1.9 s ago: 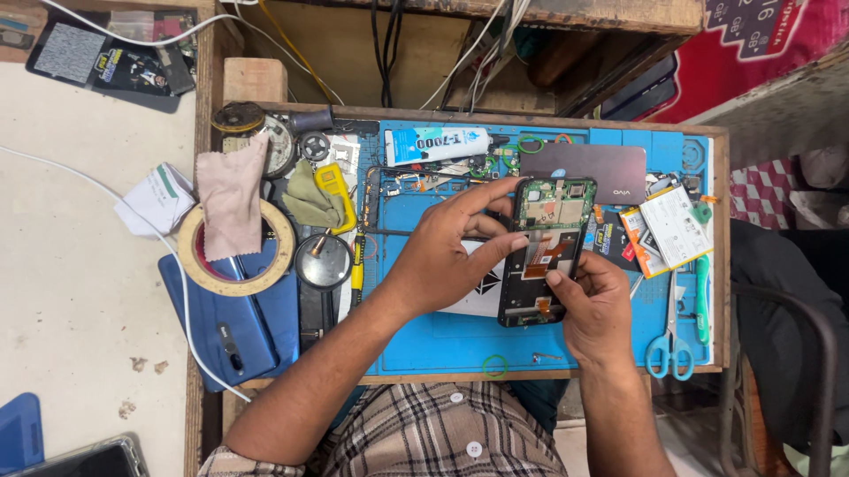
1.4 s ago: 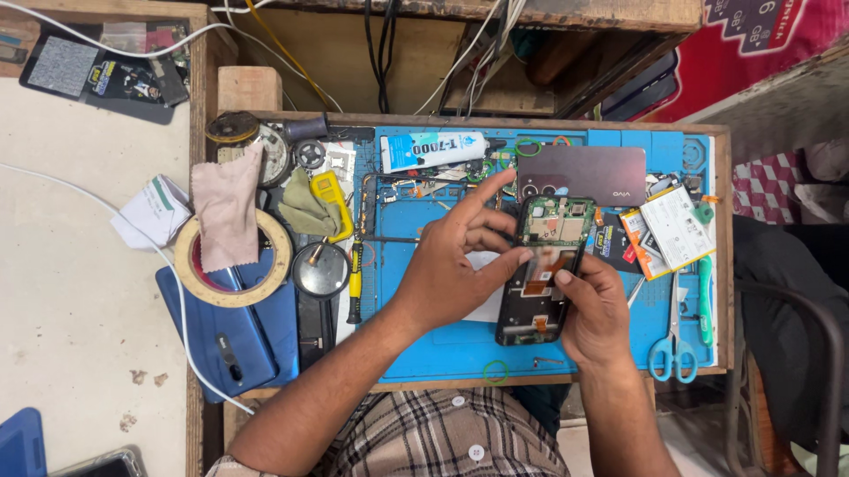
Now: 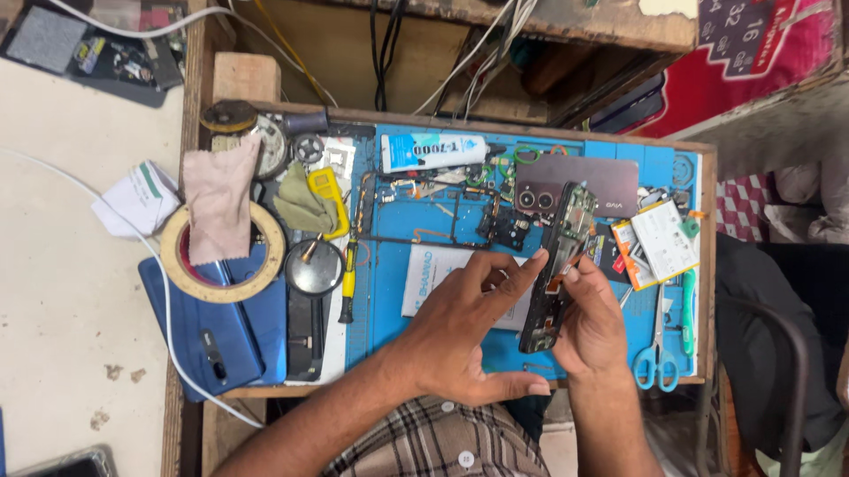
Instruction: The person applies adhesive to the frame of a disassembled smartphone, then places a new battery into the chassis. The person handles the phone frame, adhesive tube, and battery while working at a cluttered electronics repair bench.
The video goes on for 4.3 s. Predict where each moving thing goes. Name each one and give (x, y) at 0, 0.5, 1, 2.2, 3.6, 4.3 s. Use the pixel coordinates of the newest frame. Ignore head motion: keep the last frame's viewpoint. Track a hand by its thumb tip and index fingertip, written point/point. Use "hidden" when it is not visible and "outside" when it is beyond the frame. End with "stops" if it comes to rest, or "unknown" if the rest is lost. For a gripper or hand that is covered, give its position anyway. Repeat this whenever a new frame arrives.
disassembled smartphone with black screen and exposed circuit board: (556, 269) (576, 255) (557, 285) (537, 278) (524, 286) (525, 284)
left hand: (544, 398)/(538, 252) (510, 336)/(492, 245) (462, 262)/(481, 226) (514, 282)/(501, 227) (509, 287)/(494, 233) (510, 287)/(493, 230)
right hand: (571, 272)/(551, 250) (581, 267)/(580, 247) (573, 299)/(562, 290) (572, 298)/(592, 268) (544, 290)/(550, 276) (548, 287)/(552, 274)

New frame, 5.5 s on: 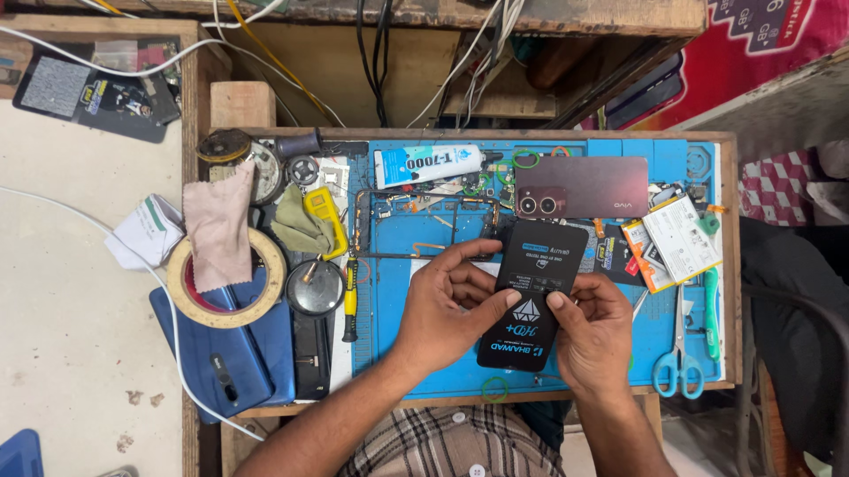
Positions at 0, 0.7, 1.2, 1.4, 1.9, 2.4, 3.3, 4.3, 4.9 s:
disassembled smartphone with black screen and exposed circuit board: (532, 295) (540, 300) (536, 309) (536, 311) (531, 313) (520, 292) (521, 280) (521, 266) (536, 272)
left hand: (514, 299)/(501, 246) (521, 311)/(512, 266) (517, 299)/(507, 289) (516, 301)/(507, 291) (511, 302)/(503, 292) (502, 263)/(493, 264) (500, 254)/(494, 252) (512, 288)/(494, 227) (512, 274)/(504, 234)
right hand: (554, 295)/(562, 284) (562, 296)/(569, 283) (557, 298)/(555, 288) (555, 297)/(554, 289) (547, 300)/(547, 293) (549, 289)/(541, 272) (531, 296)/(534, 258) (530, 282)/(535, 249) (539, 294)/(554, 253)

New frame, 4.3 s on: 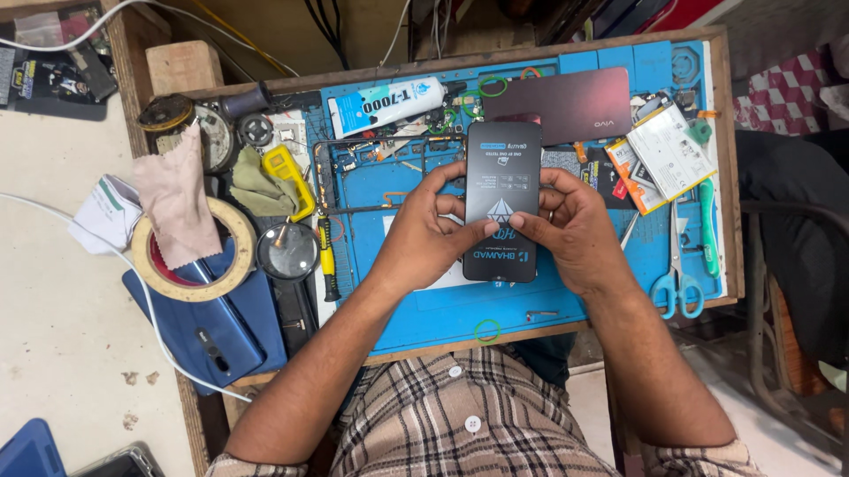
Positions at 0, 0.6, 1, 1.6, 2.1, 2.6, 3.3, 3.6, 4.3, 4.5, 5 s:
disassembled smartphone with black screen and exposed circuit board: (501, 203) (516, 206) (503, 226) (500, 229) (488, 293) (467, 306) (462, 265) stops
left hand: (493, 226)/(470, 165) (488, 210)/(476, 168) (482, 188)/(478, 162) (479, 188)/(477, 166) (402, 259)/(446, 210) (436, 183)/(527, 218) (431, 180)/(496, 184) (435, 187)/(486, 167) (439, 186)/(485, 166) (440, 187)/(486, 168) (443, 188)/(490, 172)
right hand: (512, 218)/(516, 183) (523, 230)/(535, 184) (516, 251)/(527, 210) (511, 253)/(518, 213) (527, 291)/(517, 281) (509, 307)/(486, 318) (514, 237)/(521, 215) (491, 244)/(498, 199) (494, 243)/(499, 199) (495, 238)/(498, 198) (501, 240)/(494, 200)

